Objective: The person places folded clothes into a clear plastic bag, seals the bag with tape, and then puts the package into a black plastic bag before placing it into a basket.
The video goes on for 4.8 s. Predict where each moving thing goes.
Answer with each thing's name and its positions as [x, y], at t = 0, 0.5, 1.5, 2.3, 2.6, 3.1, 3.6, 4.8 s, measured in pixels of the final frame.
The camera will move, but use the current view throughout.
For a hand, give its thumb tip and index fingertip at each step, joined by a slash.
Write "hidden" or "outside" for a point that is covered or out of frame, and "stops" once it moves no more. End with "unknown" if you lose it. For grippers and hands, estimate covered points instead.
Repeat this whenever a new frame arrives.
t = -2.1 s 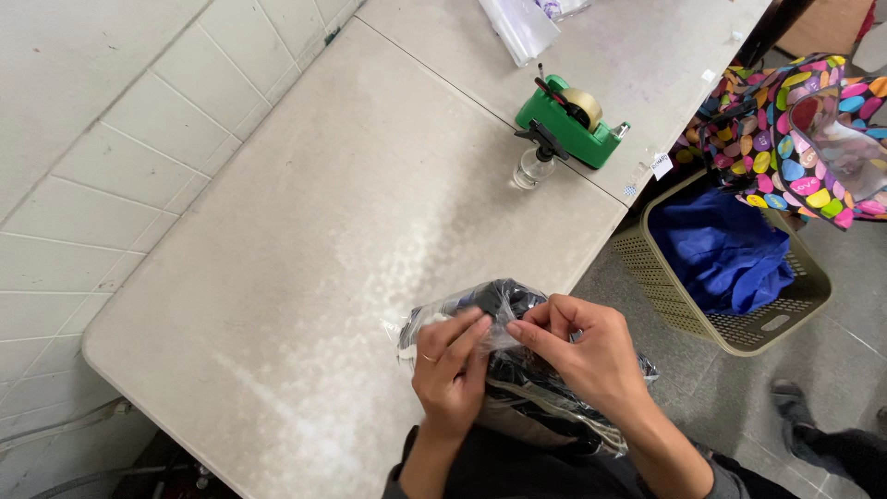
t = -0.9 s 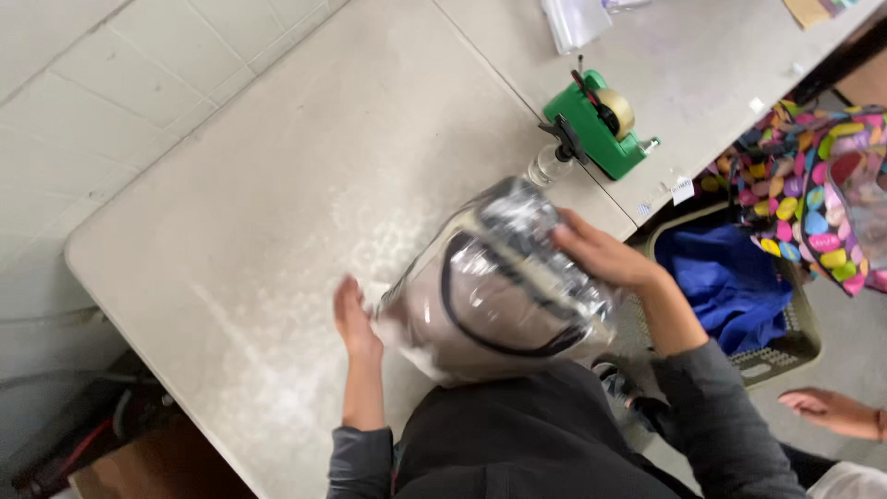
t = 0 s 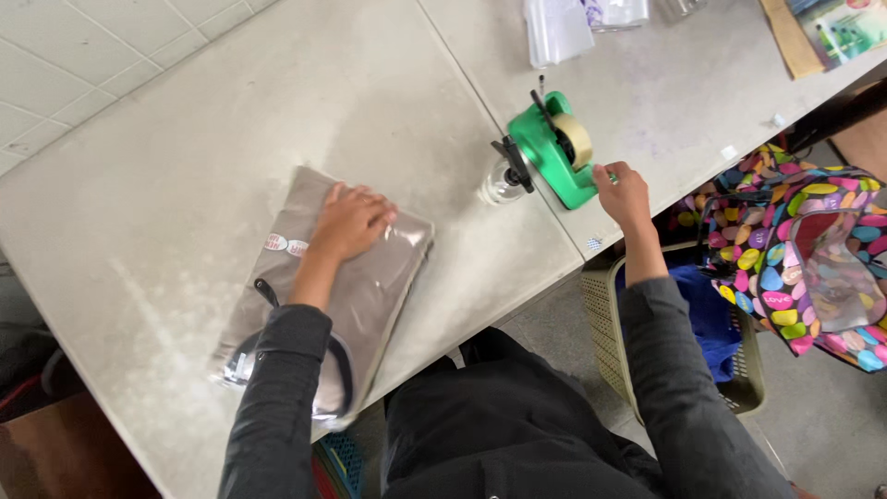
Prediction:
folded clothes in clear plastic bag: [330, 298] [328, 293] [318, 289] [317, 290] [313, 290] [320, 285] [331, 294] [341, 304]
strip of clear tape: hidden [607, 193] [471, 275] [461, 264] hidden hidden hidden hidden
strip of clear tape: hidden hidden hidden hidden hidden hidden [607, 177] [498, 287]
left hand: [393, 223]/[393, 217] [431, 269]/[430, 255] [480, 260]/[458, 276] [460, 313]/[453, 270] [460, 329]/[452, 276] [413, 216]/[380, 187] [421, 220]/[377, 208] [518, 355]/[502, 338]
right hand: [596, 176]/[607, 177] [615, 202]/[625, 225] [467, 282]/[486, 297] [473, 260]/[483, 255] [418, 234]/[425, 236] [528, 192]/[529, 177] [622, 177]/[617, 172] [491, 283]/[512, 283]

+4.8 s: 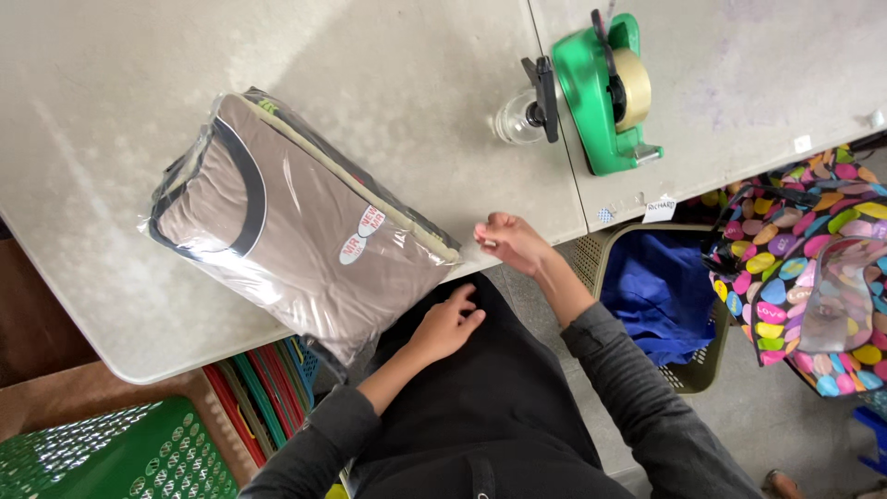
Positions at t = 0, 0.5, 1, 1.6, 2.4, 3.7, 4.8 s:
folded clothes in clear plastic bag: [302, 229] [302, 229] [292, 223] [294, 222] [318, 207] [263, 156] [238, 179]
strip of clear tape: [485, 244] [491, 254] [487, 249] [471, 260] hidden hidden hidden
left hand: [486, 321]/[475, 296] [480, 253]/[484, 252] [471, 267]/[453, 216] [475, 262]/[466, 250] [421, 130]/[403, 153] [232, 284]/[277, 264] [232, 309]/[244, 291]
right hand: [478, 237]/[502, 244] [490, 255]/[525, 254] [478, 229]/[507, 238] [471, 255]/[486, 267] [472, 207]/[468, 217] [259, 152]/[240, 99] [236, 158]/[209, 97]

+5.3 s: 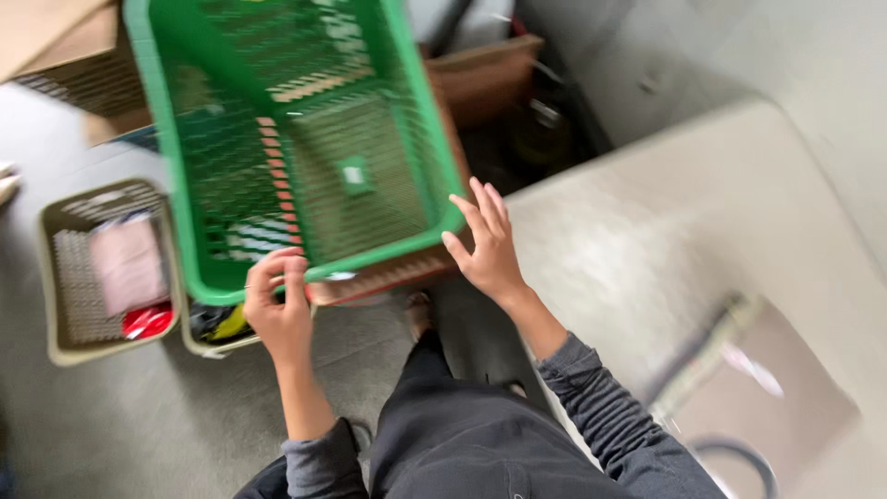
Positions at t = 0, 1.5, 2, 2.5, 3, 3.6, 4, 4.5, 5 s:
folded clothes in clear plastic bag: [755, 409] [755, 409] [755, 409] [755, 409] [755, 409] [755, 409] [755, 409] [755, 409] [811, 484]
white paper receipt: hidden [319, 306] [301, 252] [435, 232] [637, 394] outside outside outside outside
left hand: [306, 273]/[307, 274] [322, 285]/[326, 286] [300, 236]/[311, 231] [427, 211]/[434, 197] [627, 378]/[621, 342] outside outside/[630, 497] [631, 479]/[612, 459] [641, 488]/[666, 412]
right hand: [444, 245]/[453, 206] [355, 254]/[374, 248] [355, 235]/[351, 214] [443, 279]/[434, 278] [607, 422]/[595, 427] outside outside outside outside

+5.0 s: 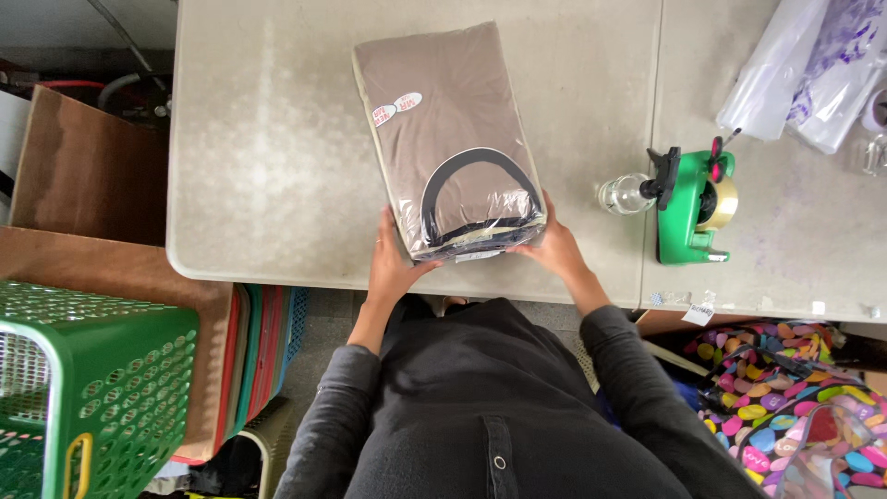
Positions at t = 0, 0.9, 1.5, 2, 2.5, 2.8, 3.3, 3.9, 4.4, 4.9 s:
folded clothes in clear plastic bag: [448, 143] [448, 179] [474, 190] [491, 129] stops
white paper receipt: [477, 255] [441, 275] [467, 290] [506, 245] stops
black plastic bag: hidden hidden hidden hidden hidden hidden hidden [444, 234] [446, 220] [516, 261]
left hand: [442, 270]/[384, 214] [396, 174]/[374, 183] [453, 174]/[419, 179] [436, 250]/[431, 230] [463, 301]/[450, 277] [447, 293]/[448, 283] unknown
right hand: [505, 257]/[544, 196] [503, 210]/[519, 222] [548, 224]/[557, 223] [581, 286]/[585, 268] [574, 344]/[580, 308] [569, 304]/[579, 291] [519, 300]/[524, 294] [450, 233]/[450, 221] [450, 210]/[467, 209] [541, 252]/[546, 244]

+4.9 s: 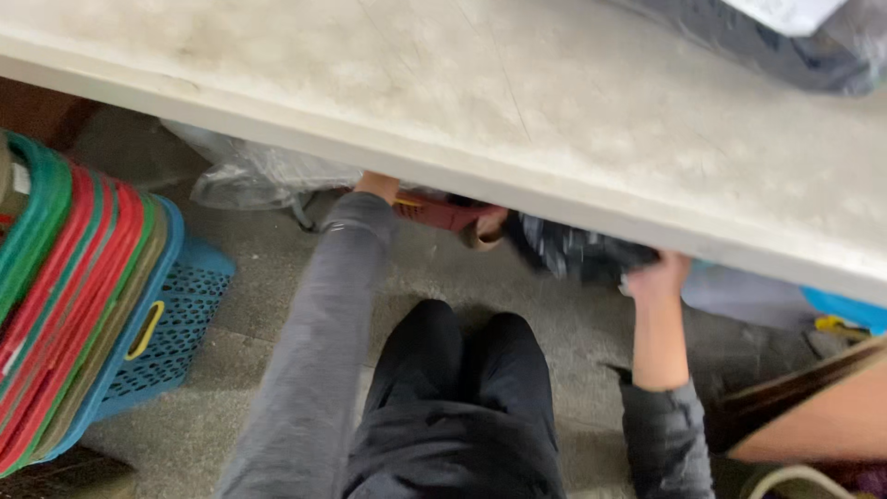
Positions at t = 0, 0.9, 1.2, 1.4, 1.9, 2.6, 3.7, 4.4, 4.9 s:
black plastic bag: [582, 252] [507, 385] [503, 393] [501, 382] [505, 374] [475, 424] hidden [476, 355] [494, 206]
left hand: [467, 174]/[459, 150] [491, 349]/[495, 339] [487, 353]/[487, 339] [448, 333]/[431, 329] [476, 375]/[483, 364] [437, 395]/[416, 422] [328, 290]/[351, 269] [452, 320]/[442, 269] [351, 303]/[333, 267]
right hand: [634, 239]/[646, 225] [511, 373]/[533, 341] [540, 353]/[537, 355] [573, 353]/[570, 358] [522, 378]/[536, 377] [531, 400]/[524, 393] unknown

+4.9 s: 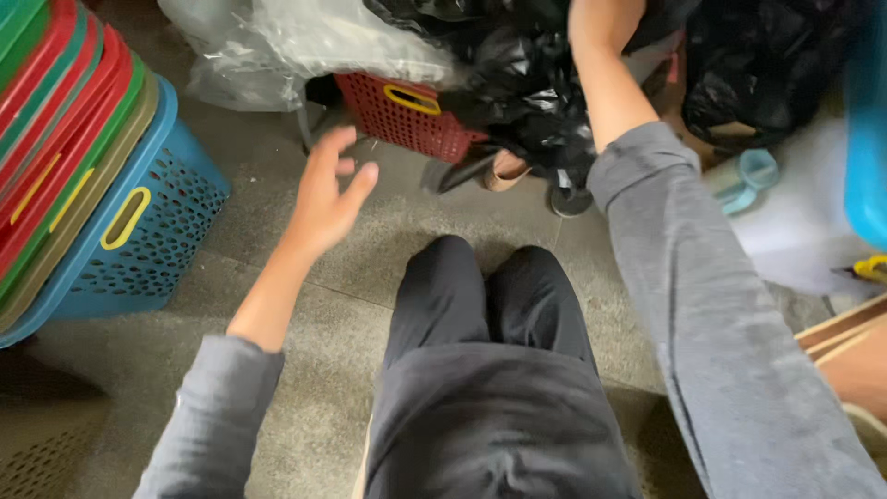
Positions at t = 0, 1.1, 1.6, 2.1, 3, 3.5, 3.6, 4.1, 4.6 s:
black plastic bag: [534, 97] [589, 165] [682, 157] outside hidden hidden hidden outside outside
left hand: [374, 175]/[354, 140] [516, 216]/[439, 114] [480, 214]/[480, 215] unknown
right hand: outside [568, 84]/[536, 61] outside unknown

